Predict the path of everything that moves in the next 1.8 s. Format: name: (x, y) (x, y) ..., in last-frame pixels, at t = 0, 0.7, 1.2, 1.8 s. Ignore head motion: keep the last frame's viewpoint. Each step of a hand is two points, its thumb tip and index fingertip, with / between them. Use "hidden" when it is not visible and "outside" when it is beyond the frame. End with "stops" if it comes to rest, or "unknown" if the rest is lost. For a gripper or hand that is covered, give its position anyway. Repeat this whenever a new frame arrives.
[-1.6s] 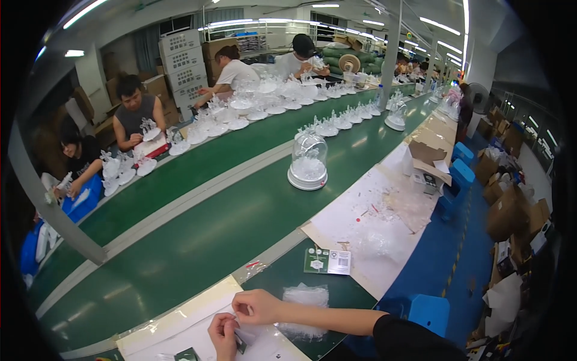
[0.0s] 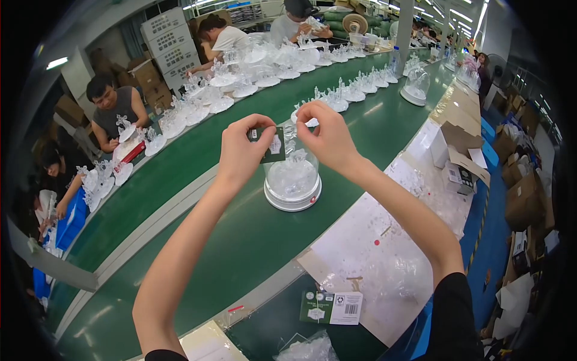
green hang tag with string loop: (271, 144) (260, 154) (250, 164) (246, 174)
left hand: (272, 129)/(271, 125) (259, 138)/(260, 137) (264, 134)/(259, 135) (257, 157)/(257, 146)
right hand: (302, 125)/(303, 122) (293, 139)/(296, 135) (285, 144)/(288, 140) (275, 153)/(279, 149)

